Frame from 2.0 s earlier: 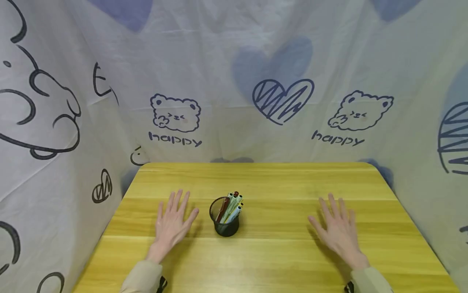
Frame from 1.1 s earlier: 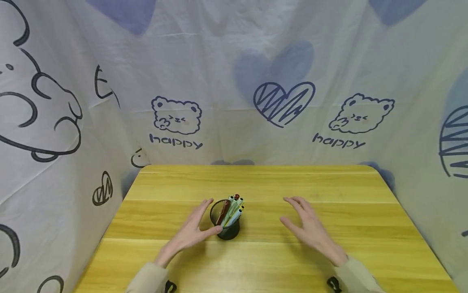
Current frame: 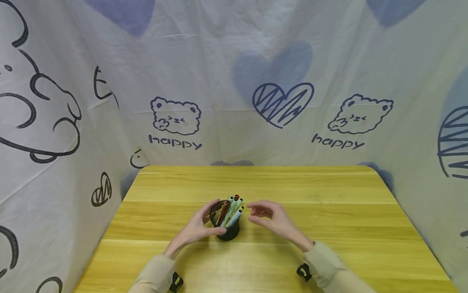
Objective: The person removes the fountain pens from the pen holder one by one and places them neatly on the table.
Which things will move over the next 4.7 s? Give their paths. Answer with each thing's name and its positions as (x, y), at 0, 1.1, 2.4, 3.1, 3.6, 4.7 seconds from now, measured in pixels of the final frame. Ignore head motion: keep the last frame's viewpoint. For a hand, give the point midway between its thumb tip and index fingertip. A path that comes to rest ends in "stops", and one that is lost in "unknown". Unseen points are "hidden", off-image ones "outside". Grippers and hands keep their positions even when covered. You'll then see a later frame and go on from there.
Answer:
light blue fountain pen: (233, 220) (233, 220) (234, 218) (239, 215) (244, 208) (269, 201)
right hand: (246, 209) (235, 210) (236, 210) (245, 203) (254, 197) (278, 190)

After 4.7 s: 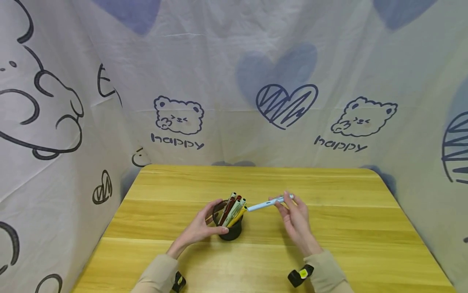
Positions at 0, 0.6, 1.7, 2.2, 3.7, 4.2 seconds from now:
light blue fountain pen: (271, 203) (274, 213) (273, 224) (272, 226) stops
right hand: (281, 192) (276, 201) (269, 207) (267, 209) stops

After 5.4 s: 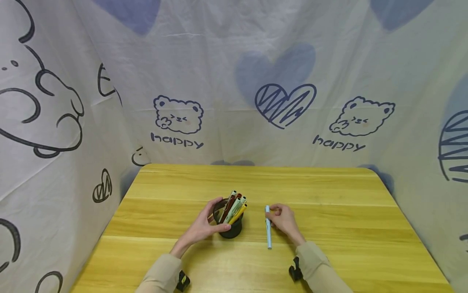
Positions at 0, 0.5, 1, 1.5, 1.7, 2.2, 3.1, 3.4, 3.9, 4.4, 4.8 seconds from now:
yellow fountain pen: (236, 216) (236, 216) (236, 216) (236, 216) (235, 217) (235, 218) (239, 215) (242, 213) (249, 210) (256, 208) (262, 207)
right hand: (265, 208) (263, 207) (245, 204) (240, 204) (239, 205) (237, 209) (243, 205) (246, 203) (255, 198) (261, 197) (264, 198)

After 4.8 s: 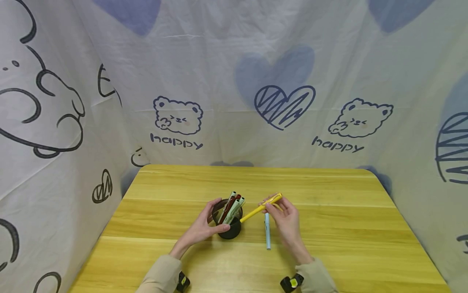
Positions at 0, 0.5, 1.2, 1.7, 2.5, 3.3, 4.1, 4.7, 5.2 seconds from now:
yellow fountain pen: (261, 208) (270, 210) (275, 214) (277, 219) (278, 225) (276, 226) stops
right hand: (264, 199) (271, 197) (274, 199) (275, 203) (274, 207) (272, 210) stops

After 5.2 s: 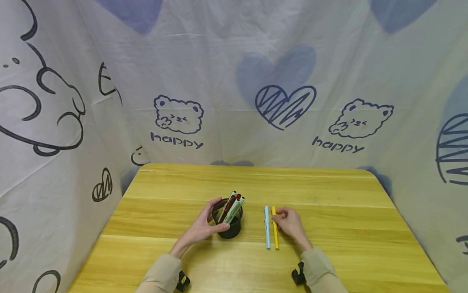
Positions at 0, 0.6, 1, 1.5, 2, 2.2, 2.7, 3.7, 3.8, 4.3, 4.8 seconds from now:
right hand: (271, 212) (270, 211) (271, 209) (255, 203) (238, 200) (236, 200) (237, 197) (237, 200) (237, 199) (239, 200) (243, 198)

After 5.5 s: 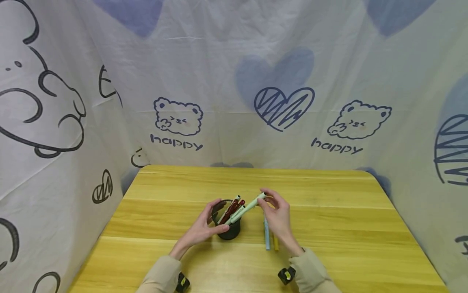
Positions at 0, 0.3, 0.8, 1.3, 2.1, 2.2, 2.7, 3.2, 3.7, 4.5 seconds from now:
pale green fountain pen: (247, 208) (253, 206) (259, 209) (268, 209) (280, 210) (282, 210) (287, 216) (288, 221) (286, 224) (283, 227)
right hand: (256, 193) (261, 192) (270, 197) (279, 197) (286, 203) (288, 202) (289, 199) (286, 200) (283, 202) (280, 209)

